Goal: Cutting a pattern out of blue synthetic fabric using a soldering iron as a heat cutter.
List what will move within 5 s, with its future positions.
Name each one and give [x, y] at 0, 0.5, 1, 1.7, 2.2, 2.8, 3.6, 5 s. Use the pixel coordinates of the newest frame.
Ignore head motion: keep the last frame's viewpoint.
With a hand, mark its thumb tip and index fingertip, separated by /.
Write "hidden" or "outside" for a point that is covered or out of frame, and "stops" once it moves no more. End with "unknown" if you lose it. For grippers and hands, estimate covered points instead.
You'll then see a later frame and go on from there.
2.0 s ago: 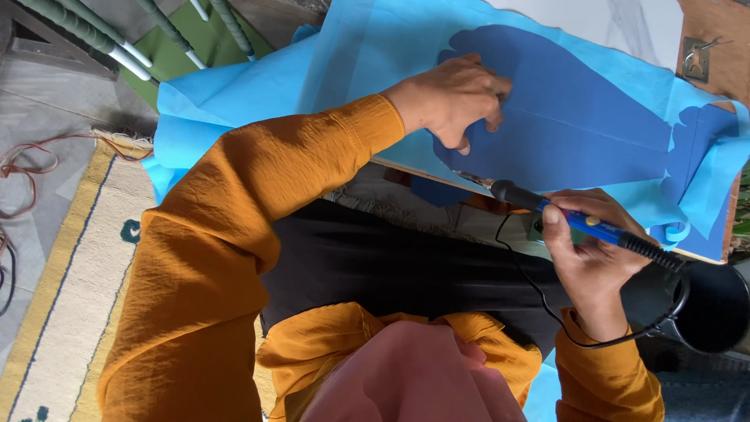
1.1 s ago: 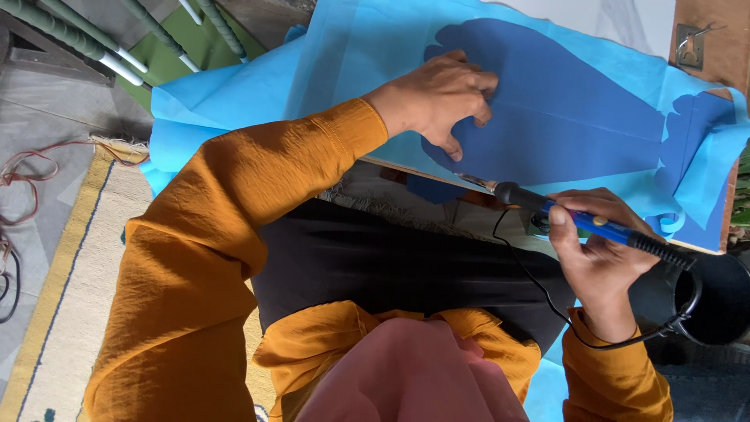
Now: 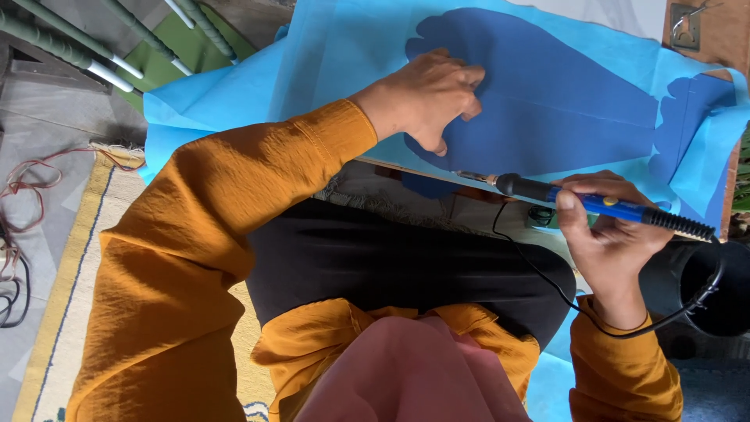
blue and black soldering iron: [579, 200] [593, 198] [601, 195] [614, 189] [631, 186] [646, 184] [674, 182] [723, 177]
left hand: [439, 160]/[462, 120] [456, 164]/[458, 122] [456, 162]/[480, 119] [452, 166]/[493, 132] [451, 165]/[491, 134] [444, 156]/[488, 141] [456, 140]/[498, 156] [488, 134]/[538, 152]
right hand: [561, 191]/[572, 192] [575, 189]/[582, 191] [585, 184]/[592, 187] [589, 180]/[596, 179] [609, 177]/[614, 177] [626, 176]/[629, 179] [658, 175]/[660, 176] [712, 165]/[705, 169]

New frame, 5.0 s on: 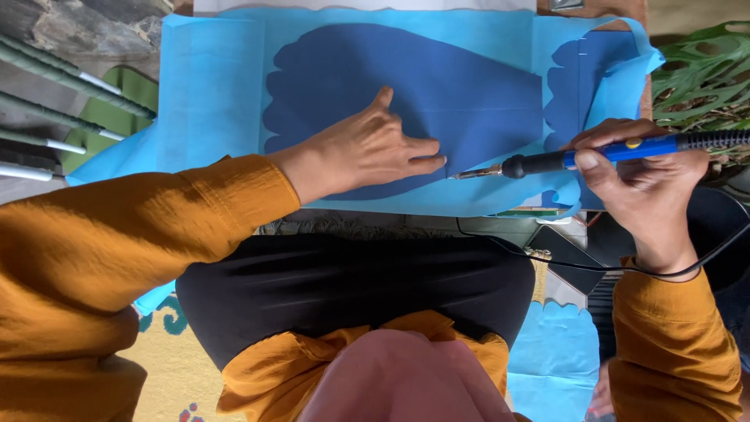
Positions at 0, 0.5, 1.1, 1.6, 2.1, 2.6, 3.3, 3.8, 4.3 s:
blue and black soldering iron: [592, 156] [621, 147] [645, 135] [654, 132] [652, 132] [662, 127] [680, 119] [695, 114] [706, 111]
left hand: [377, 147]/[429, 155] [380, 150]/[427, 160] [399, 154]/[451, 150] [428, 141]/[442, 151] [415, 152]/[453, 154] [419, 150]/[471, 142] [417, 147]/[478, 144] [422, 143]/[481, 144] [419, 143]/[473, 150]
right hand: [575, 146]/[577, 149] [604, 139]/[608, 135] [631, 128]/[631, 130] [639, 122]/[641, 123] [638, 122]/[636, 122] [650, 116]/[651, 115] [668, 109]/[673, 107] [682, 100]/[684, 104] [698, 101]/[705, 98]

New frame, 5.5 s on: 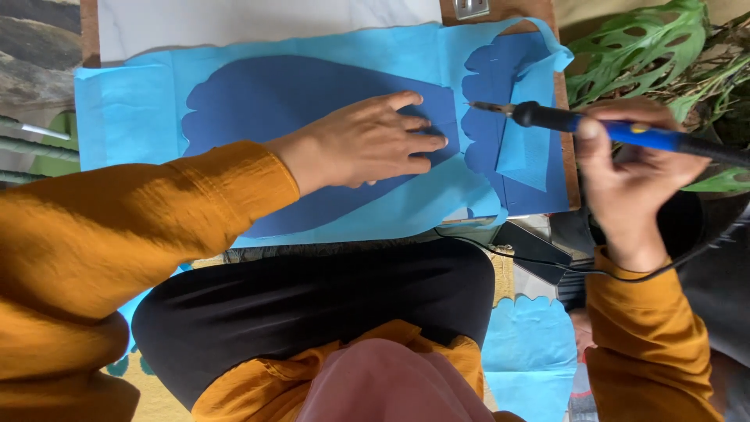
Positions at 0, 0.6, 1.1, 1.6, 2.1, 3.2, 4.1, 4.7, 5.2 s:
blue and black soldering iron: [595, 127] [580, 118] [575, 118] [567, 117] [559, 118] [560, 156] [567, 185] [548, 124] [542, 117]
left hand: [367, 169]/[409, 163] [365, 171]/[425, 146] [364, 174]/[429, 147] [362, 172]/[426, 147] [361, 172]/[428, 148] [365, 166]/[440, 150] stops
right hand: [586, 117]/[597, 114] [563, 106]/[574, 106] [557, 104]/[566, 107] [549, 104]/[556, 107] [543, 108]/[551, 108] [537, 147]/[551, 145] [541, 176]/[558, 170] [530, 116]/[544, 111] [523, 110]/[536, 104]

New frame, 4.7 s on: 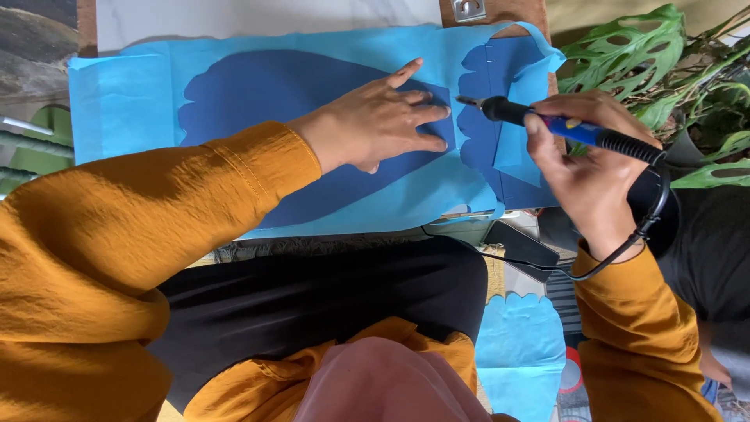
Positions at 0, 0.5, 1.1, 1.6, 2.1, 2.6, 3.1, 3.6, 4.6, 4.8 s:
blue and black soldering iron: [547, 122] [541, 115] [548, 143] [553, 171] [599, 107] [532, 63] [530, 64] [554, 63] [549, 66] [538, 64]
left hand: [363, 166]/[440, 150] [364, 163]/[439, 149] [363, 166]/[440, 151] [363, 164]/[439, 150] [365, 169]/[440, 144] [365, 170]/[429, 136] stops
right hand: [530, 113]/[542, 109] [524, 108]/[536, 102] [523, 137]/[540, 131] [529, 165]/[543, 160] [576, 95]/[588, 91] [508, 54]/[520, 70] [507, 57]/[517, 65] [529, 56]/[539, 65] [528, 58]/[535, 63] [515, 57]/[524, 59]

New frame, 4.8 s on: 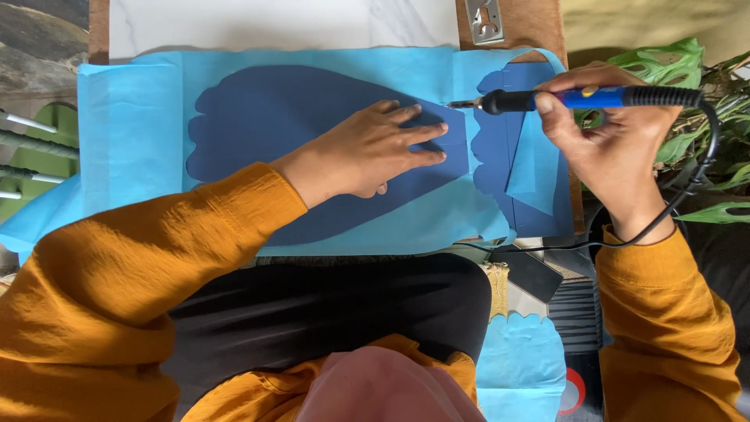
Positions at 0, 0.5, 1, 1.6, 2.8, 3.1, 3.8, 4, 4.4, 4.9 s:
blue and black soldering iron: [562, 98] [530, 85] [502, 78] [478, 67] [401, 41] [382, 35] [387, 0] [446, 20] [569, 82] [511, 52]
left hand: [375, 188]/[439, 157] [378, 189]/[437, 156] [379, 183]/[434, 156] [380, 185]/[423, 145] [387, 185]/[413, 137] [388, 185]/[413, 137] [386, 183]/[413, 137] [386, 181]/[413, 139] [383, 180]/[410, 139] [381, 181]/[407, 141]
right hand: [539, 91]/[547, 92] [507, 80]/[517, 85] [482, 74]/[491, 80] [460, 64]/[472, 72] [388, 43]/[404, 40] [372, 40]/[391, 41] [376, 5]/outside [434, 22]/[455, 2] [581, 63]/[564, 77] [528, 46]/[508, 52]

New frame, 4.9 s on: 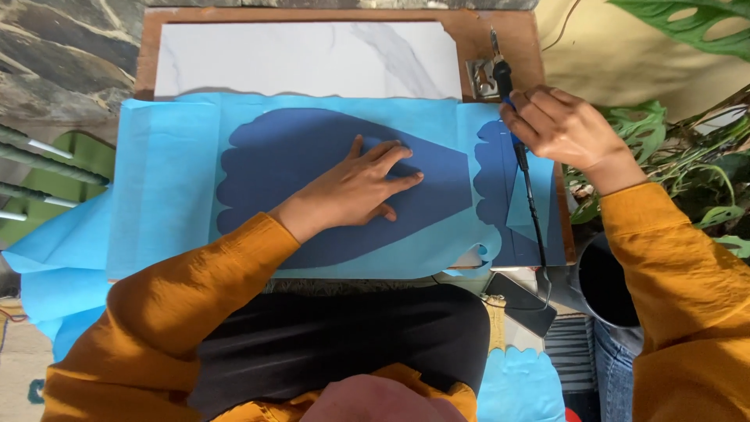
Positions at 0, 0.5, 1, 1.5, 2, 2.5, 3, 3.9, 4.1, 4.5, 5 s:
blue and black soldering iron: [510, 109] [503, 110] [495, 105] stops
large light blue fabric sheet: [193, 188] [193, 188] [193, 188] [193, 188] [193, 188] [198, 190] [196, 190] [195, 187] [198, 189] [202, 189] [211, 192]
left hand: [392, 214]/[417, 179] [394, 215]/[419, 178] [396, 216]/[409, 169] [402, 215]/[411, 168] [400, 218]/[431, 169] [400, 215]/[407, 158] [398, 218]/[425, 160] [396, 214]/[404, 159] [398, 212]/[406, 162] [401, 214]/[379, 140] [379, 187]/[353, 133]
right hand: [522, 104]/[506, 108] [522, 112]/[496, 113] [449, 135]/[427, 125] [410, 116]/[391, 101] [466, 142]/[452, 105] [444, 127]/[402, 115] [457, 143]/[449, 109] [407, 122]/[392, 108] [401, 118]/[379, 119] [367, 113]/[332, 101] [331, 104]/[299, 105]

